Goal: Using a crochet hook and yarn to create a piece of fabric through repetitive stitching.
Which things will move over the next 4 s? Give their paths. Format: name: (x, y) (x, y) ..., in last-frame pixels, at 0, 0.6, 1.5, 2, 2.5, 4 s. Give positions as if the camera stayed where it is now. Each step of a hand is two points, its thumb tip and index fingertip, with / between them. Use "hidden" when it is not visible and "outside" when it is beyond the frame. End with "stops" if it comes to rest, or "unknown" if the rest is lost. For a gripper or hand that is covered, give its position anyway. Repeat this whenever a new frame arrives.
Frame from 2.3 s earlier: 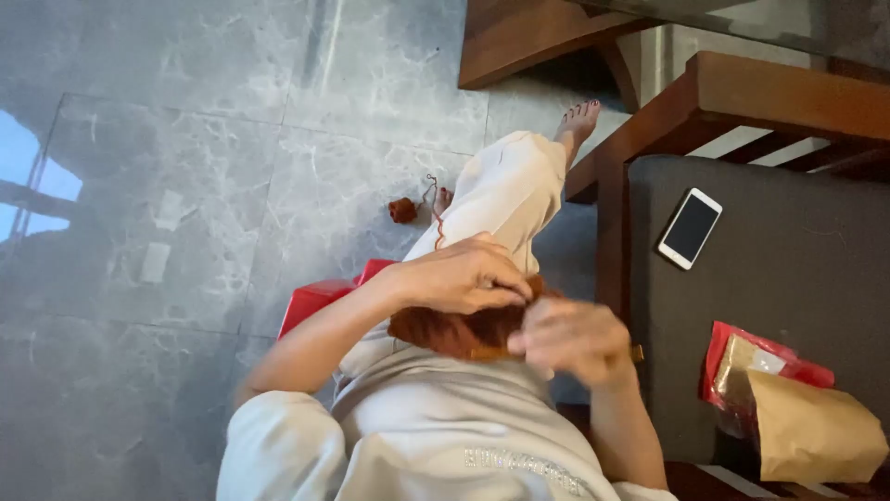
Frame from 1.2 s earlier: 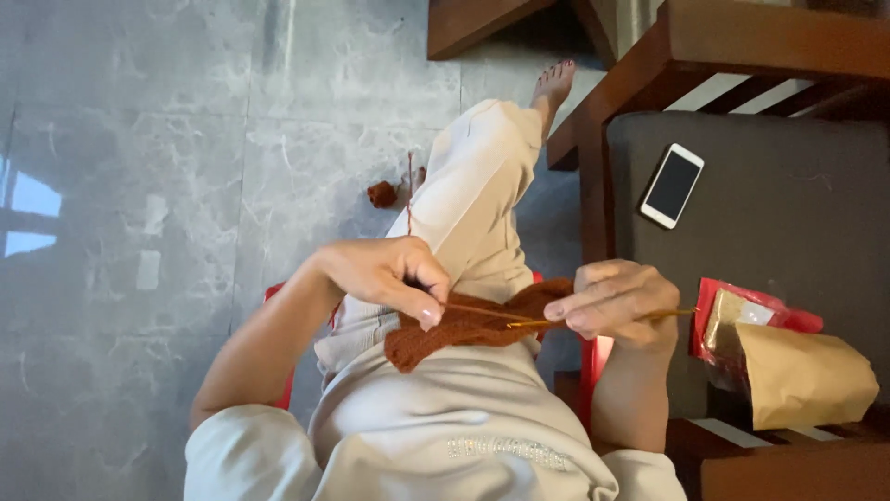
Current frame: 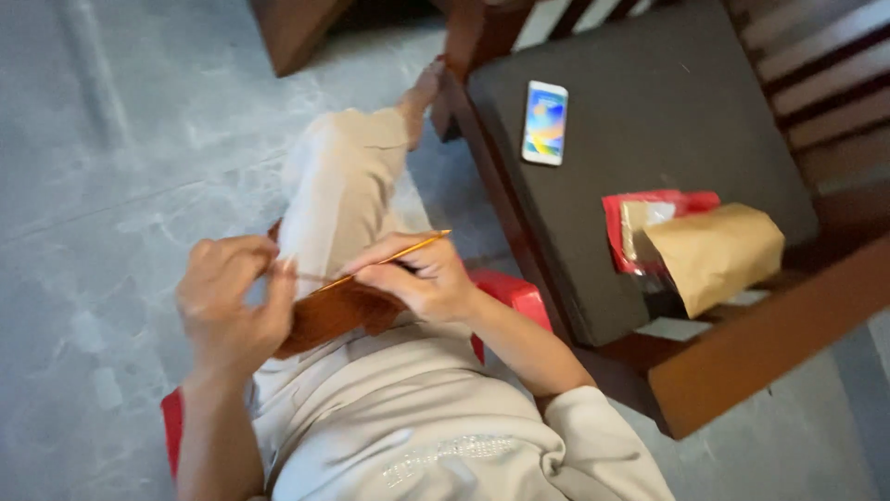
gold crochet hook: (375, 263) (378, 272) (384, 230) (378, 238) (381, 239) (449, 257)
rust-brown crocheted fabric piece: (334, 313) (312, 310) (338, 298) (335, 303) (340, 302) (415, 301)
left hand: (288, 256)/(284, 265) (155, 324)/(172, 319) unknown
right hand: (358, 271)/(350, 266) (353, 286)/(341, 279) (359, 232)/(353, 225) (357, 242)/(348, 234) (358, 240)/(350, 234) (430, 261)/(426, 253)

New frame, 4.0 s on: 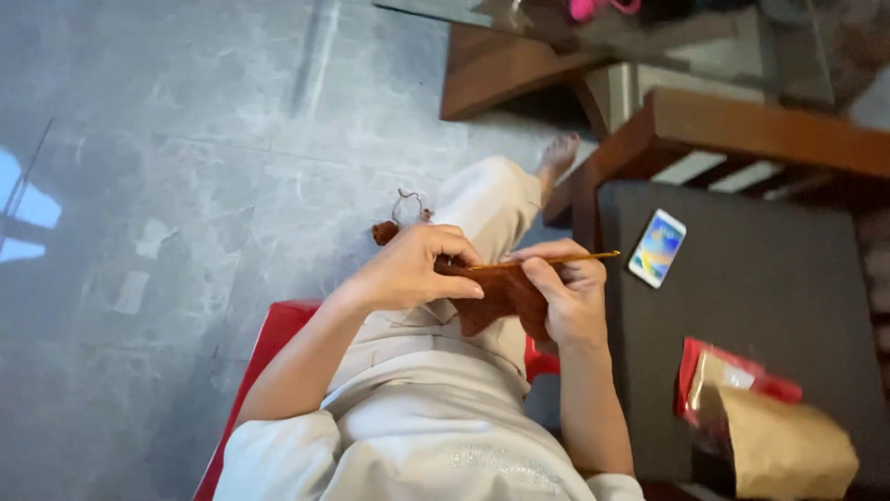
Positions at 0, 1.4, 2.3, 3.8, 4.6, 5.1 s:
gold crochet hook: (542, 262) (511, 244) (501, 249) (494, 296) (524, 265) (540, 286)
rust-brown crocheted fabric piece: (501, 295) (447, 289) (441, 276) (446, 279) (428, 319) (435, 317)
left hand: (482, 297)/(480, 275) (447, 273)/(368, 176) (445, 261)/(342, 175) (458, 272)/(394, 178) (448, 271)/(402, 176) (454, 265)/(421, 186)
right hand: (523, 261)/(520, 252) (489, 249)/(490, 238) (483, 251)/(486, 242) (470, 290)/(468, 294) (514, 272)/(505, 258) (531, 290)/(521, 275)

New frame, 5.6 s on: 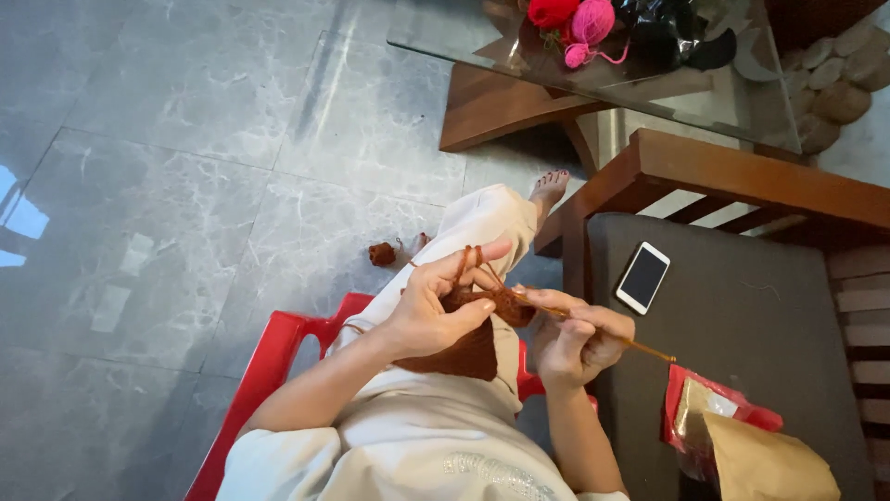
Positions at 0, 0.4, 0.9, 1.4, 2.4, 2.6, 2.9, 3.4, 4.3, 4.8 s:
gold crochet hook: (591, 324) (587, 315) (565, 299) (561, 290) (573, 290) (574, 293) (576, 303) (526, 344) (580, 304) (585, 320)
rust-brown crocheted fabric piece: (467, 335) (461, 344) (453, 306) (476, 324) (474, 333) (469, 348) (492, 324) (477, 335) (468, 333) (454, 346)
left hand: (495, 300)/(505, 240) (482, 309)/(511, 255) (506, 298)/(501, 257) (523, 302)/(512, 243) (481, 334)/(499, 304) (441, 345)/(432, 351) (504, 342)/(470, 200) (509, 316)/(454, 213) (489, 317)/(457, 203) (490, 326)/(481, 206)
right hand: (587, 328)/(576, 316) (591, 314)/(577, 312) (575, 298)/(564, 303) (553, 287)/(552, 287) (555, 284)/(558, 290) (565, 289)/(565, 295) (555, 298)/(563, 300) (508, 330)/(519, 332) (583, 301)/(574, 305) (577, 318)/(570, 321)

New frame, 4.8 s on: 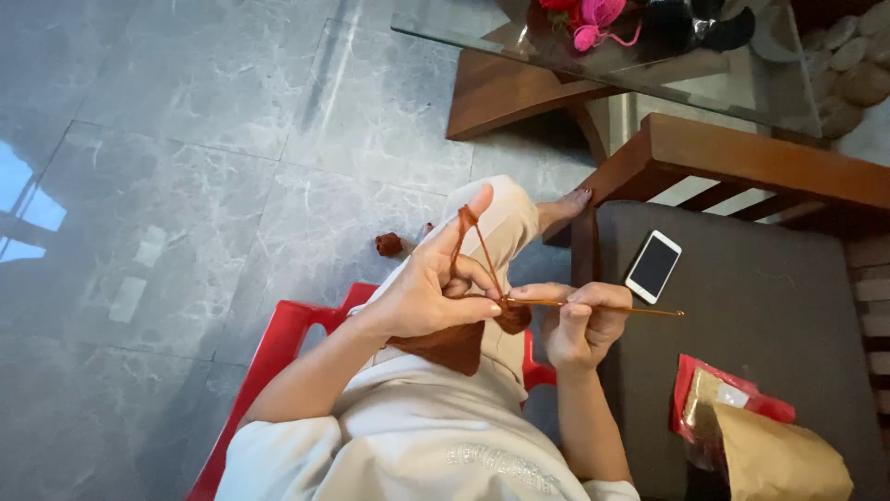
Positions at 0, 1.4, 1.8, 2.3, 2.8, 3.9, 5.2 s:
gold crochet hook: (592, 308) (561, 300) (565, 269) (581, 297) (577, 281) (536, 352) (579, 305)
rust-brown crocheted fabric piece: (459, 334) (492, 308) (492, 306) (490, 325) (470, 320) (472, 307) (475, 337)
left hand: (496, 314)/(486, 192) (528, 289)/(456, 188) (488, 288)/(468, 192) (516, 309)/(493, 200) (508, 309)/(502, 213) (502, 283)/(487, 216) (507, 292)/(498, 210)
right hand: (584, 306)/(578, 309) (551, 288)/(558, 297) (551, 259)/(552, 272) (579, 295)/(565, 295) (585, 276)/(575, 280) (517, 326)/(522, 330) (573, 302)/(571, 304)

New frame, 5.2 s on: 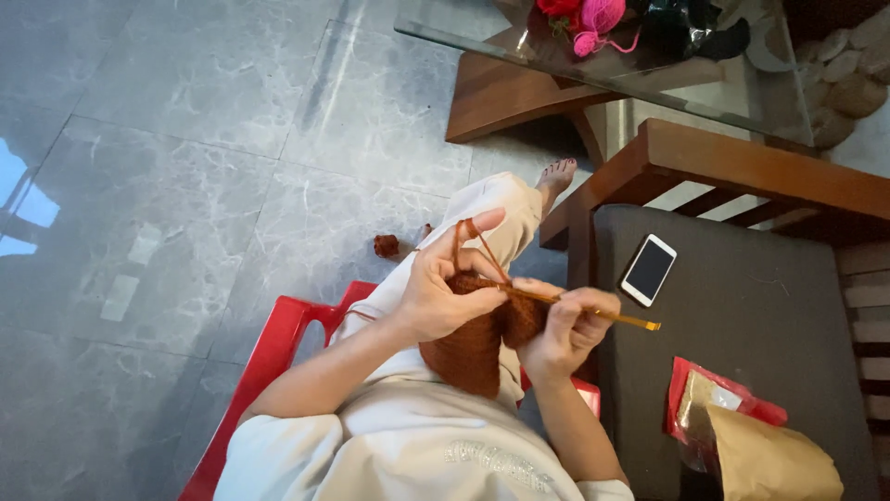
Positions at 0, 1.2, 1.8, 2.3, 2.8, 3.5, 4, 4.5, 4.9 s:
gold crochet hook: (578, 306) (599, 319) (584, 351) (592, 306) (565, 309) (552, 318) (580, 296) (595, 306) (607, 321)
rust-brown crocheted fabric piece: (476, 337) (481, 330) (470, 339) (470, 347) (480, 336) (479, 302) (484, 327) stops
left hand: (507, 292)/(500, 212) (515, 305)/(512, 223) (511, 299)/(518, 220) (505, 315)/(525, 251) (520, 300)/(512, 228) (533, 292)/(531, 240) (523, 293)/(515, 226) (525, 291)/(520, 231) (526, 295)/(527, 246)
right hand: (572, 303)/(570, 305) (599, 317)/(589, 326) (579, 321)/(581, 333) (594, 301)/(590, 305) (549, 298)/(558, 304) (527, 299)/(538, 305) (577, 295)/(574, 296) (599, 308)/(589, 305) (605, 319)/(601, 310)

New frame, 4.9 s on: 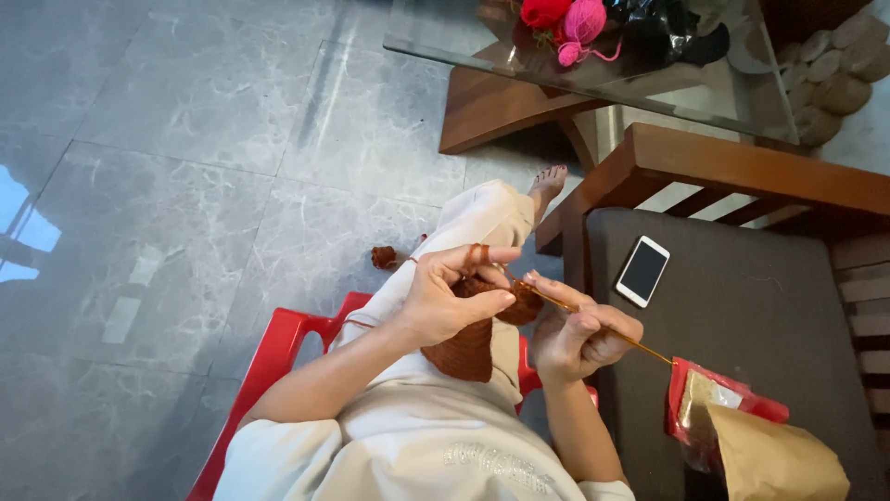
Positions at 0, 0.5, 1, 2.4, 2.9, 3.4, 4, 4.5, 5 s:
gold crochet hook: (592, 321) (599, 318) (592, 314) (597, 314) (578, 287) (562, 292) (502, 282) (372, 393) (362, 190)
rust-brown crocheted fabric piece: (470, 331) (458, 338) (445, 339) (447, 342) (453, 342) (464, 330) (455, 302) (362, 279) (339, 256)
left hand: (514, 300)/(514, 252) (495, 306)/(514, 275) (496, 315)/(514, 277) (493, 317)/(520, 277) (512, 310)/(516, 272) (497, 296)/(495, 275) (338, 221)/(356, 235) unknown
right hand: (590, 320)/(587, 311) (595, 319)/(582, 316) (582, 315)/(574, 314) (589, 313)/(581, 312) (578, 281)/(573, 287) (536, 279)/(544, 289) (465, 279)/(473, 280) (310, 352)/(344, 349) (335, 189)/(337, 184)

